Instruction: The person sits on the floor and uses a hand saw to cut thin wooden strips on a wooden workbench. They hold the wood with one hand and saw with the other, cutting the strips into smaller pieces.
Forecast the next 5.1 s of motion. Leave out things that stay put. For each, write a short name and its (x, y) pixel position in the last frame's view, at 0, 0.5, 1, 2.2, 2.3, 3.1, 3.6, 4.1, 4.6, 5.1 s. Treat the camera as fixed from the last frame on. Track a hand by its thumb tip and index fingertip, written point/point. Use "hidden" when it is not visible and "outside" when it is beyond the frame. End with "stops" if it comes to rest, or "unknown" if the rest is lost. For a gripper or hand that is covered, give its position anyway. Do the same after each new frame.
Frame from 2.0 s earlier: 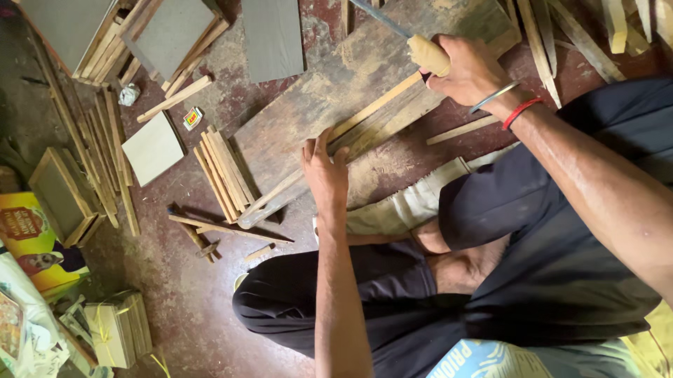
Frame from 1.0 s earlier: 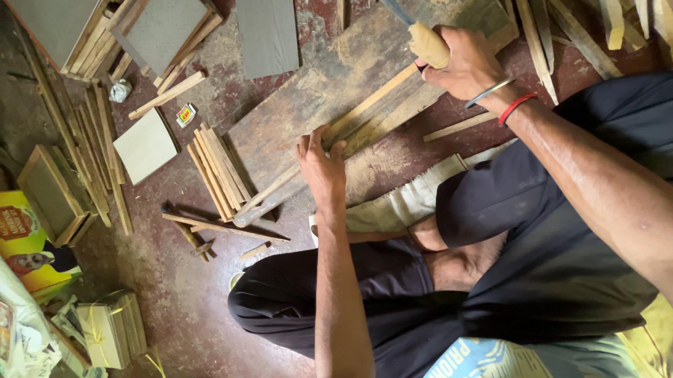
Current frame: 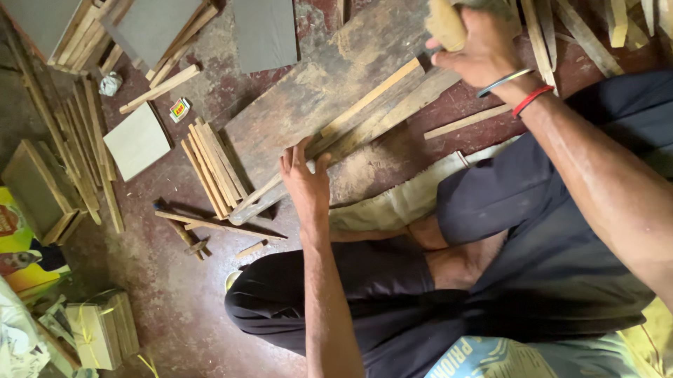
hand saw with wooden handle: (439, 5) (461, 1) (463, 2) (465, 9) (463, 12) (355, 159) (351, 157) (338, 152) (339, 149) (348, 95)
long grey-brown wooden strip: (330, 139) (324, 141) (325, 138) (329, 137) (329, 138) (319, 146) (316, 148) (318, 145) (318, 144) (330, 144)
left hand: (328, 154)/(309, 137) (321, 155)/(310, 142) (320, 150)/(310, 141) (320, 146)/(315, 142) (321, 148)/(315, 142) (319, 154)/(309, 142) (316, 151)/(308, 144) (319, 151)/(311, 141) (316, 150)/(310, 141) (283, 150)/(281, 153)
right hand: (428, 63)/(433, 38) (451, 49)/(456, 24) (437, 64)/(444, 39) (443, 63)/(452, 42) (437, 62)/(445, 44) (372, 172)/(374, 176) (361, 174)/(371, 170) (346, 171)/(352, 156) (350, 158)/(357, 143) (359, 120)/(352, 84)

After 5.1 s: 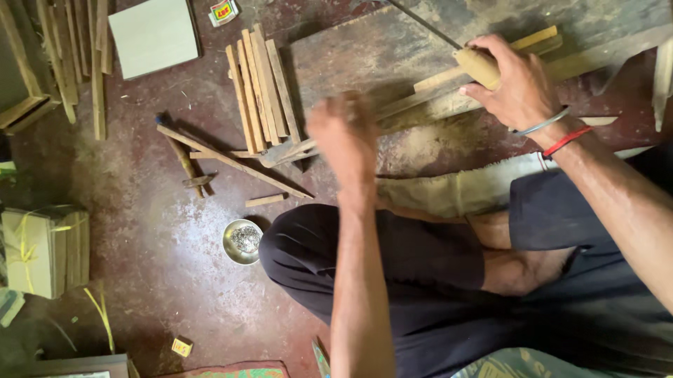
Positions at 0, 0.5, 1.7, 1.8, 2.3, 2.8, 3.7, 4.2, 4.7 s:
hand saw with wooden handle: (460, 50) (460, 48) (562, 16) outside outside outside outside outside outside
short pale yellow wooden strip: (485, 59) (487, 54) (474, 63) (475, 61) (475, 61) (475, 61) (467, 57) (467, 57) (464, 43)
long grey-brown wooden strip: (412, 102) (427, 94) (413, 97) (412, 98) (416, 99) (410, 101) (413, 100) (417, 95) (414, 85)
left hand: (359, 92)/(356, 95) (278, 124)/(285, 130) (424, 109)/(417, 77) (422, 111)/(411, 74) (411, 110)/(403, 96) (404, 111)/(400, 99) (408, 110)/(406, 95) (409, 107)/(406, 94) (405, 98)/(400, 86)
right hand: (458, 83)/(472, 38) (460, 85)/(475, 40) (530, 60)/(569, 20) (547, 53)/(597, 14) (556, 43)/(600, 15) (553, 41)/(595, 17) (550, 40)/(586, 17) (543, 29)/outside (545, 24)/outside

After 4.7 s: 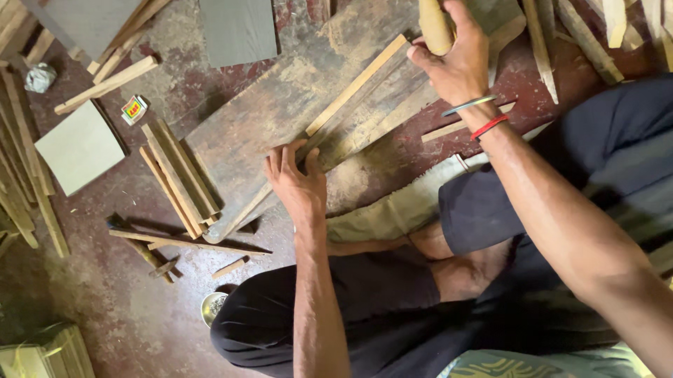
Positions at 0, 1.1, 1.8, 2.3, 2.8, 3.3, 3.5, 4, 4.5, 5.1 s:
right hand: (416, 54)/(434, 9) (421, 46)/(435, 5) (407, 61)/(422, 15) (416, 50)/(432, 3) (411, 55)/(424, 4) (417, 46)/outside (418, 46)/outside (411, 47)/(422, 19) stops

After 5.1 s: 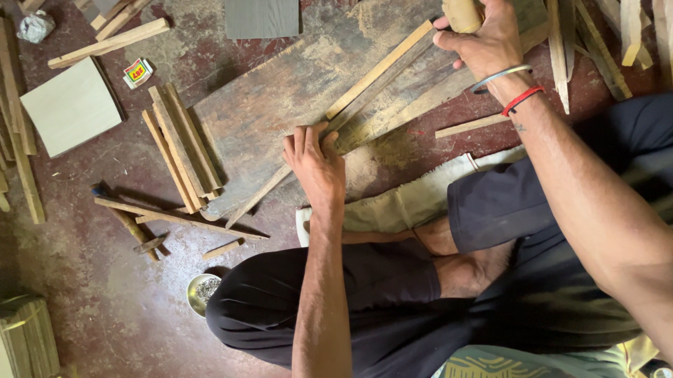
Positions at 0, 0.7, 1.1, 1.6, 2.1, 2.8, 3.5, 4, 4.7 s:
hand saw with wooden handle: (460, 4) (477, 16) (353, 135) (345, 129) (344, 132) (344, 132) (354, 139) (336, 123) (387, 128)
short pale yellow wooden strip: (379, 69) (340, 83) stops
right hand: (436, 38)/(449, 9) (453, 57)/(456, 49) (368, 150)/(368, 136) (356, 143)/(359, 130) (355, 146)/(358, 131) (356, 143)/(363, 147) (347, 145)/(354, 150) (355, 142)/(362, 148) (385, 154)/(389, 142)

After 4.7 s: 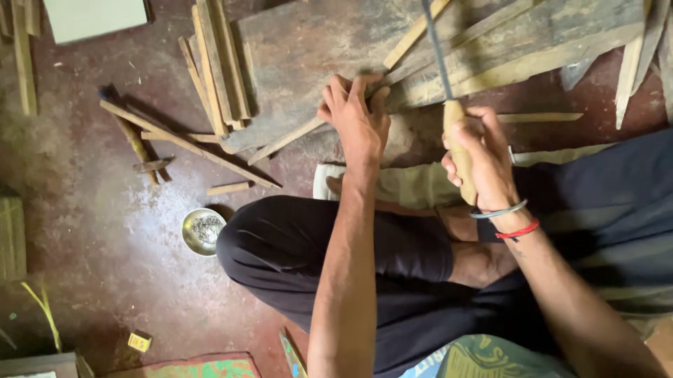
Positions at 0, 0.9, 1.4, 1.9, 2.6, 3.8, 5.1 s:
hand saw with wooden handle: (450, 100) (404, 90) (422, 116) (418, 99) (429, 121) (397, 70) (415, 118)
left hand: (388, 92)/(380, 80) (387, 103)/(381, 84) (388, 94)/(383, 79) (392, 102)/(387, 88) (390, 104)/(384, 89) (398, 119)/(382, 86) (395, 104)/(384, 68)
right hand: (442, 127)/(445, 116) (415, 121)/(422, 124) (428, 126)/(433, 137) (448, 124)/(439, 125) (441, 144)/(441, 137) (419, 113)/(424, 124) (421, 114)/(427, 132)

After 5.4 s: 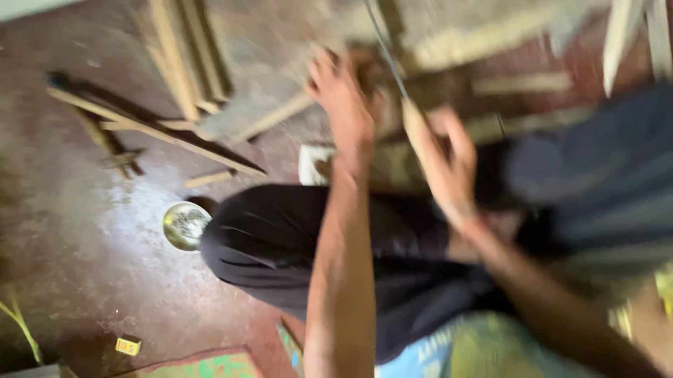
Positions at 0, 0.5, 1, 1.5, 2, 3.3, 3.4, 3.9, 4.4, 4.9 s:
hand saw with wooden handle: (406, 100) (380, 57) (409, 113) (393, 72) (406, 79) (394, 79) (411, 123) (398, 70) (408, 73) (423, 145)
long grey-brown wooden strip: (370, 62) (368, 77) (372, 67) (363, 60) (382, 81) (371, 67) (372, 68) (369, 73) (383, 77) (380, 92)
left hand: (381, 83)/(373, 53) (383, 103)/(364, 66) (377, 87)/(356, 47) (389, 100)/(369, 62) (386, 101)/(375, 65) (392, 103)/(376, 65) (375, 83)/(359, 43) (387, 119)/(379, 82) (373, 86)/(366, 57) (379, 90)/(378, 67)
right hand: (407, 98)/(410, 113) (401, 90)/(405, 105) (403, 109)/(412, 130) (423, 107)/(426, 116) (411, 108)/(415, 127) (407, 100)/(415, 117) (403, 109)/(406, 122) (419, 115)/(421, 123) (409, 97)/(415, 111) (418, 96)/(425, 117)

